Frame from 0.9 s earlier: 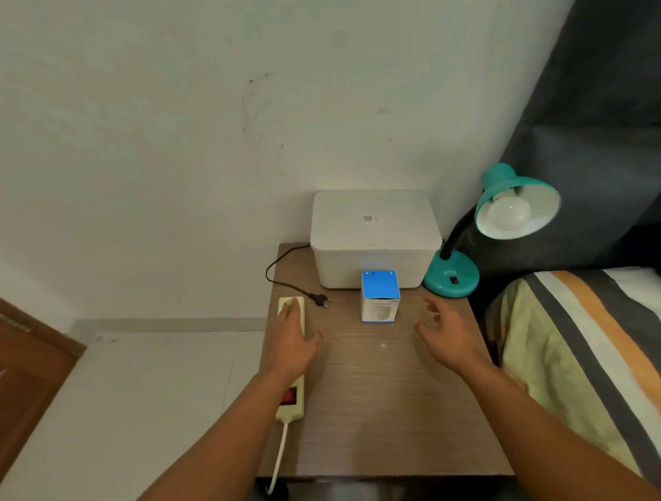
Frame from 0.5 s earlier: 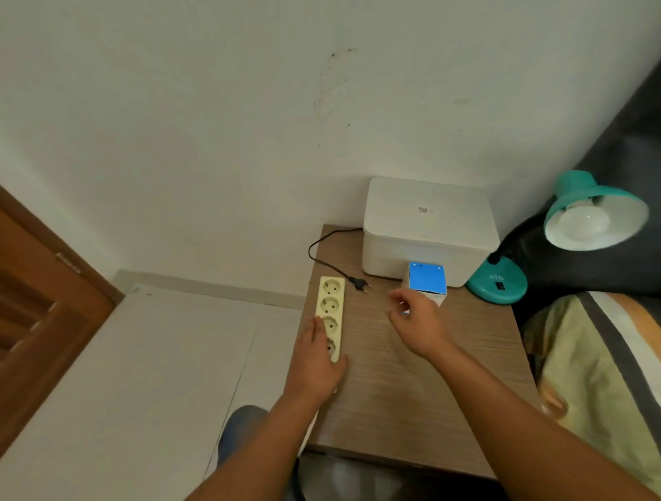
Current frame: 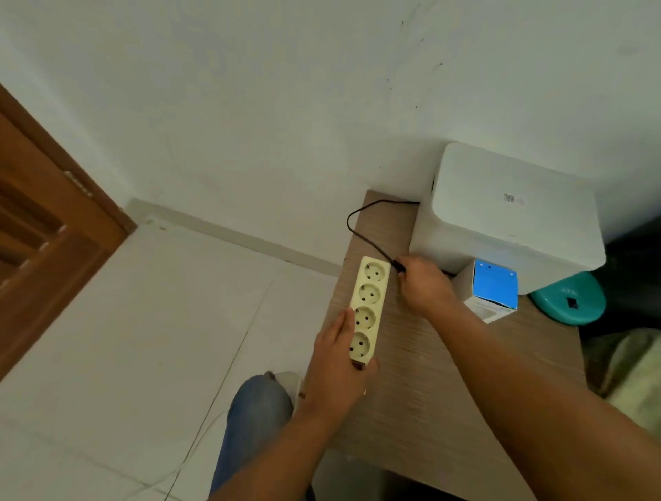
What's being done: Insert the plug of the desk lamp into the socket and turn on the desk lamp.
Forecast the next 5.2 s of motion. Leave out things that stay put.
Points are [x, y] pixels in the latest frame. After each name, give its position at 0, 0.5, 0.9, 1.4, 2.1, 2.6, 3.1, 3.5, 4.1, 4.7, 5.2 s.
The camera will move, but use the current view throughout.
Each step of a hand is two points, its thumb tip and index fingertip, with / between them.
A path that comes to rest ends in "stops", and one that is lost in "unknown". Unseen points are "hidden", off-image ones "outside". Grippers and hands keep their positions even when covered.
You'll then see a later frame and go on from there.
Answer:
black lamp plug with cord: [401, 268] [407, 256] [377, 262] [373, 268] [374, 272] stops
left hand: [374, 355]/[343, 305] [375, 353]/[345, 305] [376, 352]/[345, 304] [376, 353]/[346, 305] [375, 352]/[345, 304] [379, 356]/[344, 305] [458, 390]/[441, 333] [554, 390]/[545, 342] [558, 339]/[554, 296] [557, 338]/[549, 300] [561, 335]/[552, 299]
right hand: [403, 272]/[395, 272] [397, 257]/[395, 251] [382, 266]/[374, 260] [382, 266]/[371, 268] [382, 269]/[372, 269] [388, 290]/[383, 268] [518, 387]/[508, 368] [600, 395]/[594, 364] [570, 340]/[577, 301] [565, 341]/[574, 301] [564, 331]/[574, 303]

